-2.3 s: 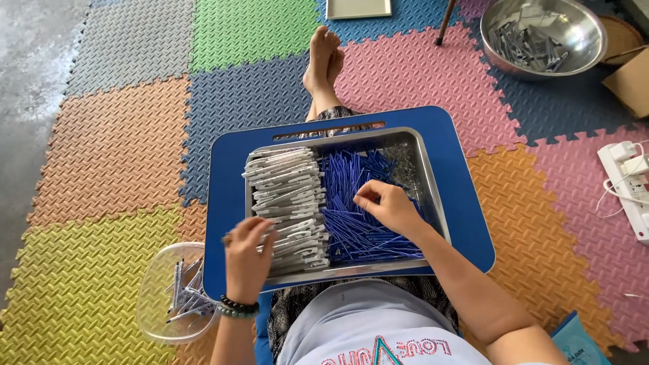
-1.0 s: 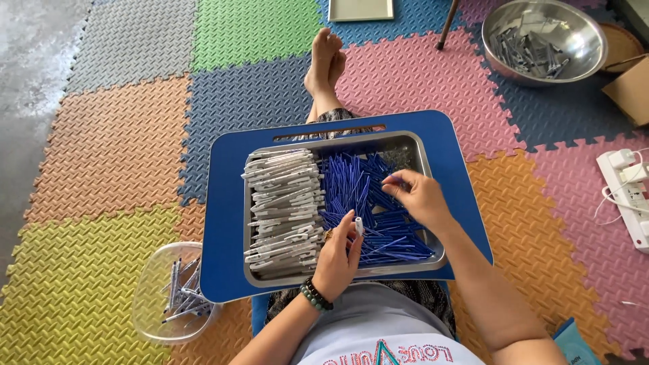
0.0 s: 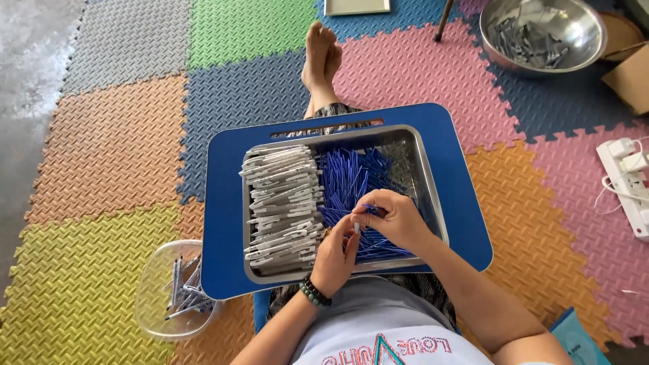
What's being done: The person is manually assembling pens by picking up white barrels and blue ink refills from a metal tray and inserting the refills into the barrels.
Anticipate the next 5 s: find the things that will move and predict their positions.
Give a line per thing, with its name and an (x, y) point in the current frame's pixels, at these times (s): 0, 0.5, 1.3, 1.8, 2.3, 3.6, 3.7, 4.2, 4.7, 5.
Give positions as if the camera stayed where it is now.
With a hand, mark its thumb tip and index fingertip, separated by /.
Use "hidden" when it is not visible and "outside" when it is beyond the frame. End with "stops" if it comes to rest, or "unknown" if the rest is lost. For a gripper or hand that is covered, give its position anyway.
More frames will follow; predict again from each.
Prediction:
white pen barrel: (356, 228) (353, 224) (356, 224) (356, 226) (359, 227) (345, 225) (342, 225) (325, 206) (352, 237) (353, 239)
blue ink refill: hidden (387, 181) (360, 197) (361, 197) (366, 198) hidden hidden hidden hidden hidden
left hand: (355, 237)/(351, 213) (354, 236)/(347, 210) (356, 237)/(353, 215) (357, 238)/(354, 217) (357, 237)/(357, 217) (349, 237)/(335, 211) (348, 237)/(329, 210) (322, 203)/(292, 172) (356, 239)/(345, 209) (357, 245)/(351, 216)
right hand: (352, 217)/(357, 212) (386, 186)/(374, 185) (360, 193)/(350, 172) (359, 200)/(349, 179) (368, 195)/(356, 175) (366, 212)/(365, 203) (365, 215)/(365, 202) (382, 198)/(373, 182) (363, 224)/(358, 217) (360, 228)/(361, 220)

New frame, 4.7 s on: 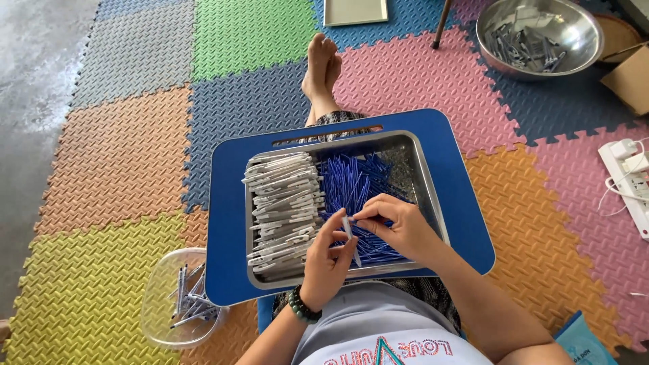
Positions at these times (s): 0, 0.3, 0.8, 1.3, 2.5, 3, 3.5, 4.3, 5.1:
white pen barrel: (351, 240) (352, 243) (358, 248) (355, 248) (340, 233) (307, 199) (150, 230) hidden hidden
blue pen plunger: (353, 218) (355, 220) (363, 211) (359, 206) hidden (284, 163) hidden hidden hidden
left hand: (355, 242)/(344, 213) (357, 249)/(350, 220) (359, 258)/(360, 228) (361, 255)/(361, 226) (340, 231)/(345, 225) (299, 194)/(301, 185) (167, 234)/(151, 231) (268, 215)/(263, 202) (303, 216)/(301, 210)
right hand: (362, 228)/(356, 221) (359, 231)/(359, 223) (360, 230)/(352, 201) (359, 223)/(350, 192) (349, 188)/(343, 195) (375, 174)/(368, 170) (400, 168)/(398, 167) (398, 194)/(399, 190) (398, 195)/(393, 191)

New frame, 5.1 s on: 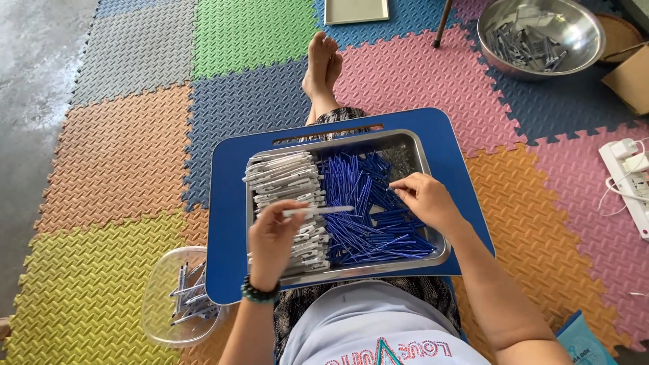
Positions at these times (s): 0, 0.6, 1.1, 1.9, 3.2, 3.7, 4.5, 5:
white pen barrel: (317, 211) (355, 226) (358, 228) (352, 237) stops
left hand: (303, 213)/(301, 208) (361, 232)/(358, 220) (358, 235)/(357, 213) (350, 237)/(347, 211) stops
right hand: (397, 192)/(393, 189) (392, 185)/(390, 182) (368, 212)/(365, 214) (368, 192)/(369, 190) (378, 200)/(379, 195) (371, 194)/(370, 188) (357, 206)/(355, 185) (359, 192)/(356, 182)

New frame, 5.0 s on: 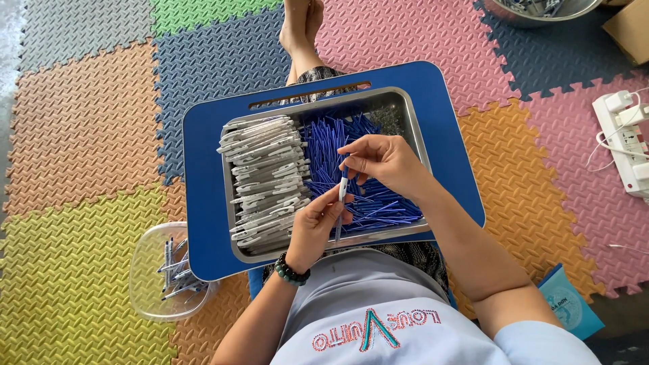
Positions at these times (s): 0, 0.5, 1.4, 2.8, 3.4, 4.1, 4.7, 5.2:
white pen barrel: (341, 205) (340, 207) (337, 203) hidden (166, 249) hidden hidden hidden
left hand: (337, 205)/(340, 183) (338, 205)/(341, 184) (335, 210)/(343, 200) (248, 210)/(248, 195) (173, 232)/(164, 224) (252, 180)/(246, 175) (339, 213)/(333, 201) (343, 212)/(338, 200)
right hand: (347, 161)/(343, 151) (350, 160)/(349, 155) (352, 164)/(348, 167) (365, 155)/(359, 152) (363, 175)/(370, 174) (365, 167)/(364, 163) (336, 198)/(333, 191) (346, 202)/(343, 201)

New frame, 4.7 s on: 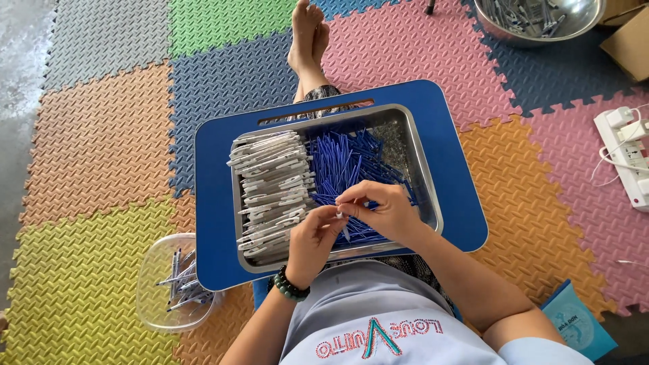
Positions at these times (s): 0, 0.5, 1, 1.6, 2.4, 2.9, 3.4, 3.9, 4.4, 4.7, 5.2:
white pen barrel: (343, 224) (345, 217) (334, 228) (330, 220) (336, 223) (337, 223) (338, 221) (333, 219) (341, 220) (343, 221) (343, 212)
blue ink refill: hidden hidden (373, 228) (375, 181) (358, 169) (347, 178) (338, 193) hidden hidden hidden hidden
left hand: (343, 222)/(337, 210) (347, 221)/(343, 209) (333, 224)/(328, 202) (326, 215)/(318, 191) (323, 211)/(315, 185) (333, 218)/(325, 188) (338, 221)/(337, 194) (327, 211)/(321, 186) (342, 216)/(340, 197) (345, 218)/(344, 199) (342, 223)/(346, 208)
right hand: (341, 207)/(338, 200) (350, 210)/(348, 210) (390, 221)/(390, 218) (396, 158)/(405, 151) (376, 147)/(387, 143) (365, 152)/(374, 148) (345, 180)/(339, 173) (387, 191)/(392, 187) (357, 187)/(351, 160) (347, 188)/(345, 163) (346, 188)/(347, 167)

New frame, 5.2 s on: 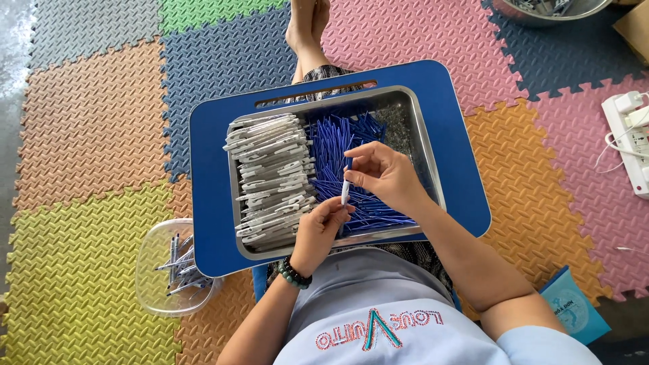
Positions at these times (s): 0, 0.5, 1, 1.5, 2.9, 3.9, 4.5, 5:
white pen barrel: hidden hidden hidden hidden hidden hidden (258, 152) (347, 209)
left hand: (343, 212)/(346, 197) (341, 211)/(346, 197) (341, 210)/(345, 198) (344, 212)/(349, 202) (170, 242)/(158, 235) (237, 149)/(236, 140) (246, 158)/(245, 152) (351, 209)/(357, 197)
right hand: (347, 176)/(349, 154) (354, 162)/(353, 157) (354, 164)/(352, 164) (355, 169)/(354, 169) (370, 174)/(375, 174) (379, 172)/(375, 167) stops

